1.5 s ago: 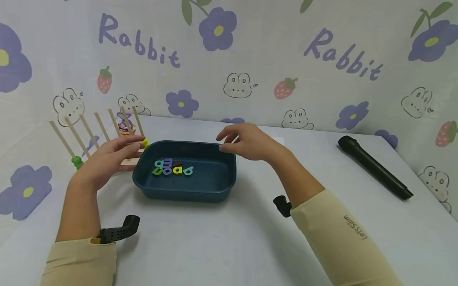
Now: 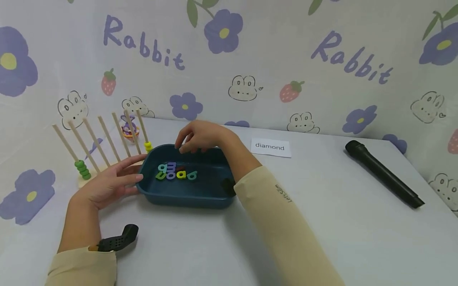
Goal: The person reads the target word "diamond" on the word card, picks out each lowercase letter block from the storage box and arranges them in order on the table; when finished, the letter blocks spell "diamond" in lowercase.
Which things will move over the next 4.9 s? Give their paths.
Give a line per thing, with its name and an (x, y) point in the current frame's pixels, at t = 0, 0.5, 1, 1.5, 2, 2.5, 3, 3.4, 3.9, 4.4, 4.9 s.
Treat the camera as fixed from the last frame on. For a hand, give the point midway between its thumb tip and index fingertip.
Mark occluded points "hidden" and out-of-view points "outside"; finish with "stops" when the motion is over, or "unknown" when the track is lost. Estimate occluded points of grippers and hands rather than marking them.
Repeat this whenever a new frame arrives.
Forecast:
teal letter d block: (192, 176) (192, 176) (192, 176) (191, 175) (190, 174) (190, 174) (189, 165) (191, 162) (203, 152) (220, 152) (239, 148)
right hand: (188, 150) (188, 162) (191, 173) (196, 175) (199, 175) (197, 173) (197, 164) (198, 161) (207, 152) (224, 150) (241, 148)

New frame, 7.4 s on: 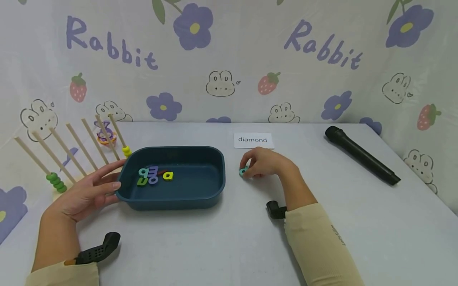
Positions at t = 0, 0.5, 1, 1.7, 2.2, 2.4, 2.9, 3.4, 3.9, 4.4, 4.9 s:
right hand: (246, 171) (246, 171) (247, 172) (241, 155) (216, 148) (207, 146) (191, 145) (177, 153) (176, 162) (173, 169) (173, 170)

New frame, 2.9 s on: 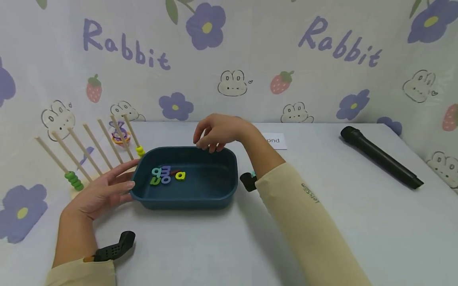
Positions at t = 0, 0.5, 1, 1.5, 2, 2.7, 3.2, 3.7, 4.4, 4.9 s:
dark red letter i block: (175, 172) (175, 172) (175, 172) (175, 172) (175, 172) (174, 175) (175, 175) (178, 173) (180, 172) (178, 161)
right hand: (203, 145) (189, 153) (188, 162) (184, 169) (185, 170) (188, 173) (190, 173) (192, 172) (190, 172) (189, 160)

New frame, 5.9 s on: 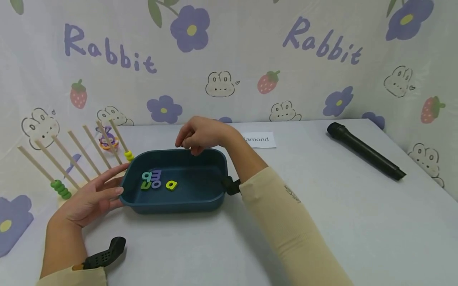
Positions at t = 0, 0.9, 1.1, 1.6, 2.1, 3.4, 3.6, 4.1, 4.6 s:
dark red letter i block: (181, 146) (202, 137) (210, 138) (239, 148) (260, 154) (255, 168) (254, 169) stops
right hand: (190, 145) (209, 141) (215, 142) (241, 151) (259, 158) (256, 169) stops

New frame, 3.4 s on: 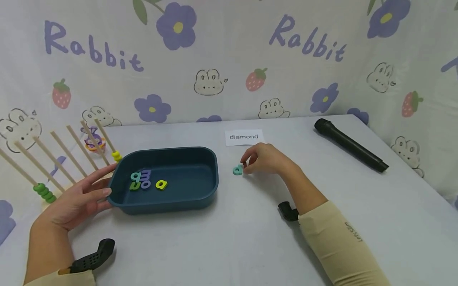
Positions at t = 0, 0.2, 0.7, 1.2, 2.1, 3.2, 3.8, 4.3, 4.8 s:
right hand: (246, 166) (245, 167) (245, 168) (246, 169) (245, 162) (209, 145) (185, 143) (171, 147) (162, 154)

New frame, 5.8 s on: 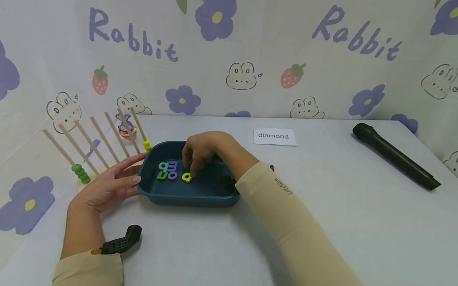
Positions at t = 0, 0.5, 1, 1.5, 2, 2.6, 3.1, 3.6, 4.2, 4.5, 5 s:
yellow letter a block: (187, 177) (187, 177) (187, 177) (184, 178) (186, 174) (187, 166) (190, 151) (204, 136) (236, 142) (254, 145) (269, 150)
right hand: (197, 170) (195, 177) (194, 178) (195, 175) (199, 171) (199, 163) (201, 149) (215, 136) (245, 143) (262, 146) (275, 150)

